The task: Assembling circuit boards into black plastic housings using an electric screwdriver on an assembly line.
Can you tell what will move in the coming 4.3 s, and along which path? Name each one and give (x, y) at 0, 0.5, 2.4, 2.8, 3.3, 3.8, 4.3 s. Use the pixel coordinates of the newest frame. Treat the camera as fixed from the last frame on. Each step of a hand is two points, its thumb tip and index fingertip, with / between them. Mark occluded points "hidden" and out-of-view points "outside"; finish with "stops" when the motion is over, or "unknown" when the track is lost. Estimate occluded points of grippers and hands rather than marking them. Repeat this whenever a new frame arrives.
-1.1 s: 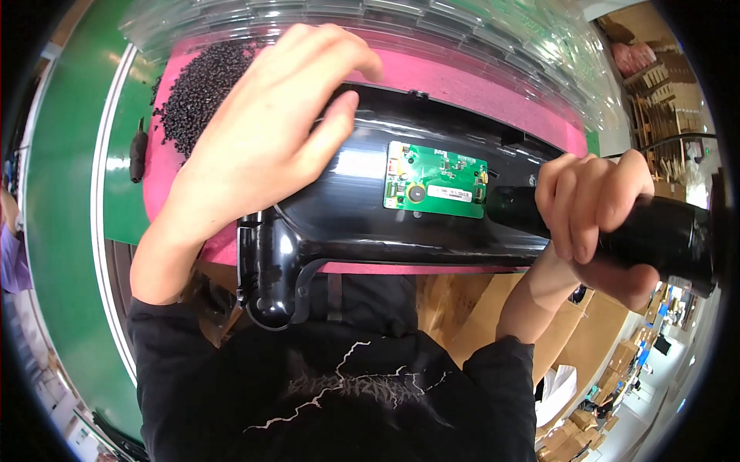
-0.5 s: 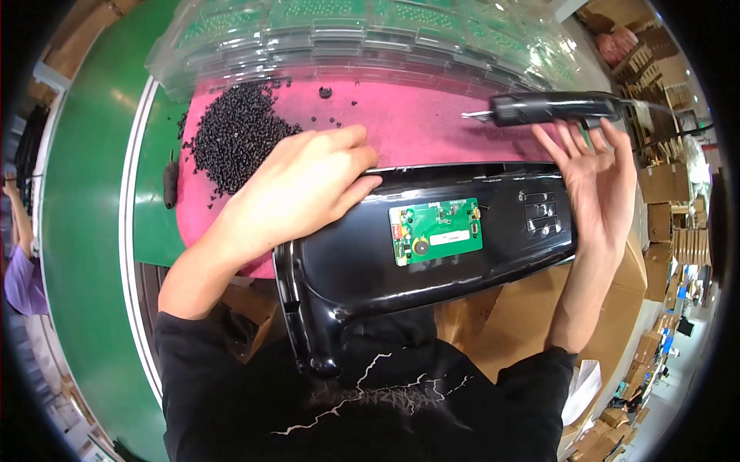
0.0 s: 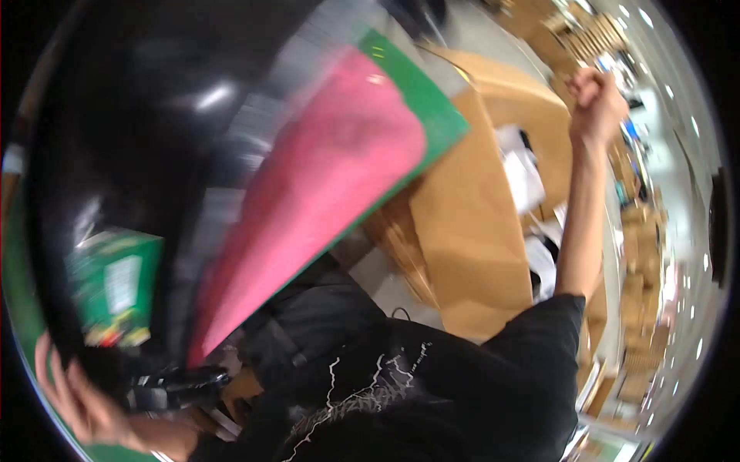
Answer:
bunch of white foam wrapping sheets: hidden (517, 188) (630, 181) (525, 176) (567, 202) (663, 268) (501, 152)
right hand: (594, 71)/(583, 97) (496, 198)/(518, 206) (594, 182)/(606, 179) (489, 234)/(520, 213) (593, 206)/(593, 201) (637, 290)/(653, 276) (463, 201)/(472, 180)

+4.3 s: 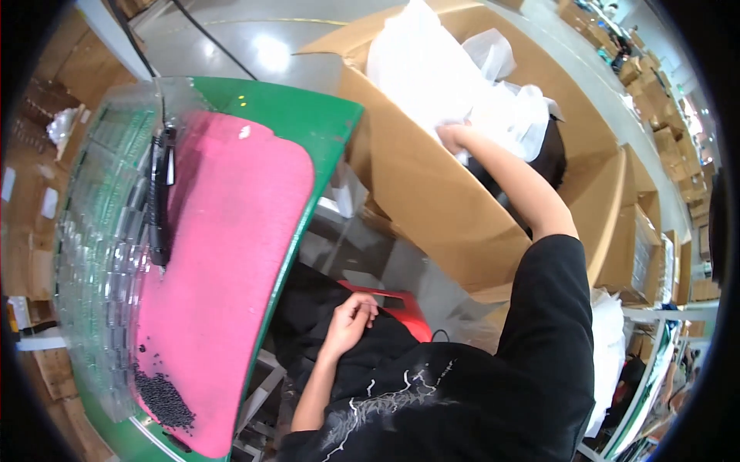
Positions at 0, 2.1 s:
left hand: (368, 305)/(374, 304) (386, 290)/(386, 284)
right hand: (443, 157)/(442, 131) (487, 328)/(483, 318)

